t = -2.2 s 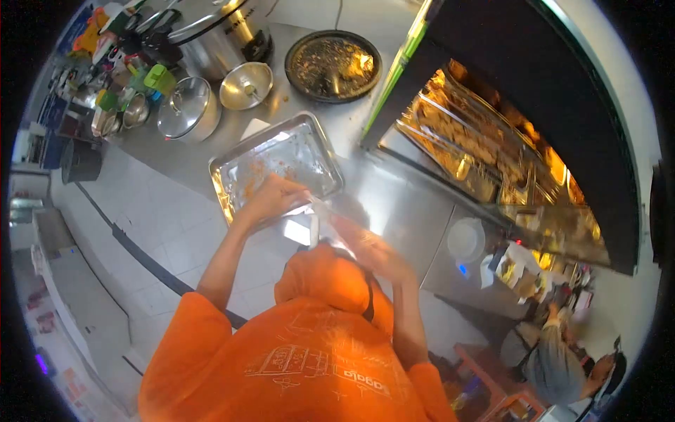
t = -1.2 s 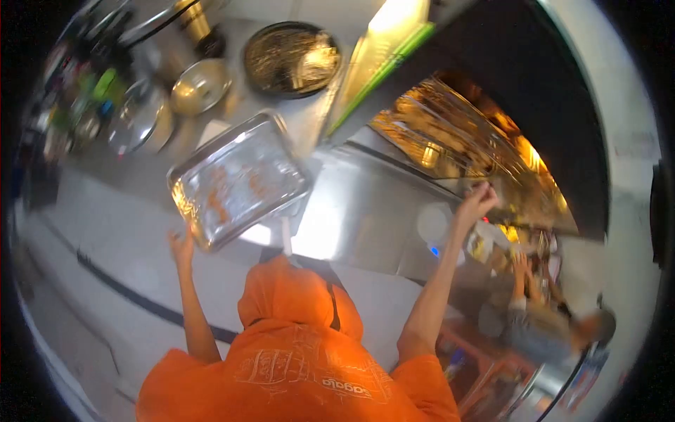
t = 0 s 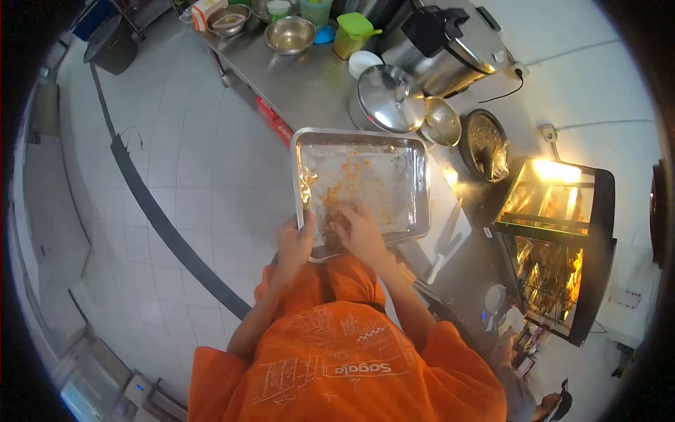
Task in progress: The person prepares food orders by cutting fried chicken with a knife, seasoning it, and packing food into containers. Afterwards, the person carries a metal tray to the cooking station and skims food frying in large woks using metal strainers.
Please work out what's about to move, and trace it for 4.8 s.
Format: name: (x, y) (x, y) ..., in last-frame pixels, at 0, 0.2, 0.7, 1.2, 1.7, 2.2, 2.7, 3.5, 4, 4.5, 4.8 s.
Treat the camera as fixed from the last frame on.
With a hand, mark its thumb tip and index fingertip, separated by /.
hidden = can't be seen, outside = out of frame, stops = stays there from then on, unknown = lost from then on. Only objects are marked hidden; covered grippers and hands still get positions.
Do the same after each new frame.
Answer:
rectangular metal tray: (362, 190) (342, 162) (251, 73) (133, 74) (89, 72) (57, 81) hidden hidden hidden hidden hidden
left hand: (313, 213)/(310, 227) (281, 185)/(282, 199) (193, 106)/(200, 121) (105, 122)/(111, 129) (72, 105)/(77, 110) (47, 106)/(50, 107) unknown
right hand: (339, 224)/(341, 206) (318, 190)/(316, 176) (277, 91)/(278, 81) (119, 76)/(119, 77) (85, 74)/(86, 77) (55, 83)/(58, 83) unknown

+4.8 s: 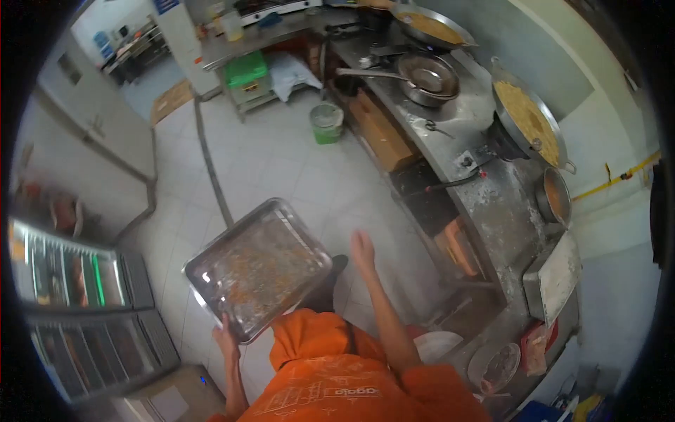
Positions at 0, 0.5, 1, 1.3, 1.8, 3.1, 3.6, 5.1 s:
rectangular metal tray: (258, 269) (511, 239) (576, 309) (572, 304) (575, 295) stops
small mesh skimmer: (426, 76) (426, 76) (426, 76) (426, 76) (426, 76) (535, 90) (538, 140) (538, 106)
left hand: (225, 313)/(231, 321) (471, 215)/(463, 223) (481, 239)/(480, 238) (411, 212)/(408, 203) (373, 235)/(356, 238) (321, 70)/(333, 80) (305, 112)/(303, 128) (377, 63)/(373, 67)
right hand: (353, 234)/(354, 235) (479, 267)/(478, 269) (564, 330)/(561, 328) (573, 314)/(569, 316) (547, 245)/(542, 245) (539, 112)/(540, 107) (548, 129)/(547, 133) (525, 109)/(526, 112)

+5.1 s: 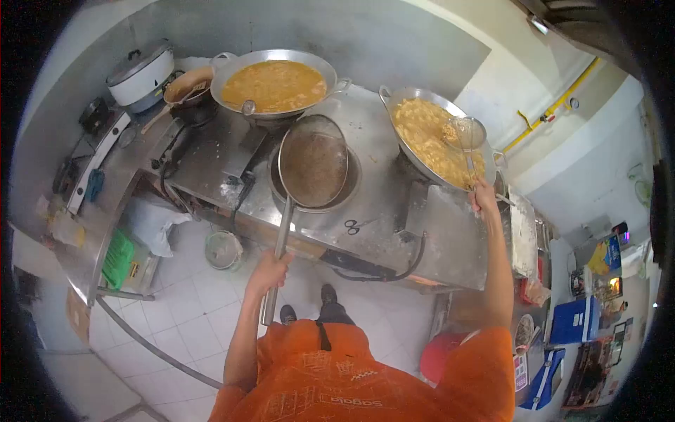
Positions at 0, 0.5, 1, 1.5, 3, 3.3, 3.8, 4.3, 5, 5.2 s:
small mesh skimmer: (465, 134) (354, 132) (335, 156) (487, 135) (467, 179) (454, 161) (444, 128) (447, 132) (466, 143) (467, 137)
large long-handled mesh strainer: (313, 161) (309, 139) (307, 140) (317, 167) (318, 167) (318, 167) (318, 167) (316, 167) stops
left hand: (293, 255)/(288, 258) (286, 250)/(276, 249) (293, 249)/(282, 245) (265, 245)/(288, 250) (285, 304)/(280, 300) (273, 375)/(277, 380) (256, 329)/(251, 327) (269, 248)/(286, 255) (275, 248)/(279, 255) (281, 249)/(278, 257)
right hand: (475, 180)/(472, 175) (375, 224)/(376, 206) (360, 236)/(360, 220) (503, 184)/(502, 176) (501, 174)/(497, 176) (475, 159)/(470, 162) (480, 155)/(476, 155) (478, 175)/(475, 173) (478, 188)/(476, 185) (482, 187)/(482, 183)

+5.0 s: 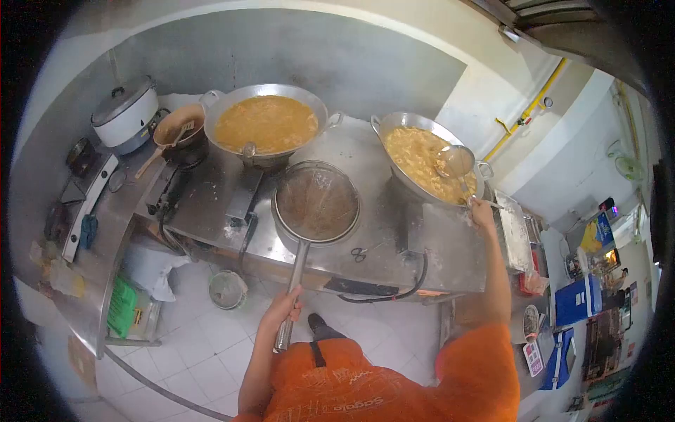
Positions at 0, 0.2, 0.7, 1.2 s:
small mesh skimmer: (455, 161) (455, 155) (385, 151) (341, 173)
large long-handled mesh strainer: (315, 202) (316, 201) (310, 181) (314, 186)
left hand: (299, 287)/(301, 293) (305, 287)/(302, 295) (314, 290)/(294, 279) (313, 286)/(297, 280)
right hand: (472, 202)/(470, 200) (475, 201)/(475, 197) (416, 236)/(414, 225) (376, 253)/(373, 240)

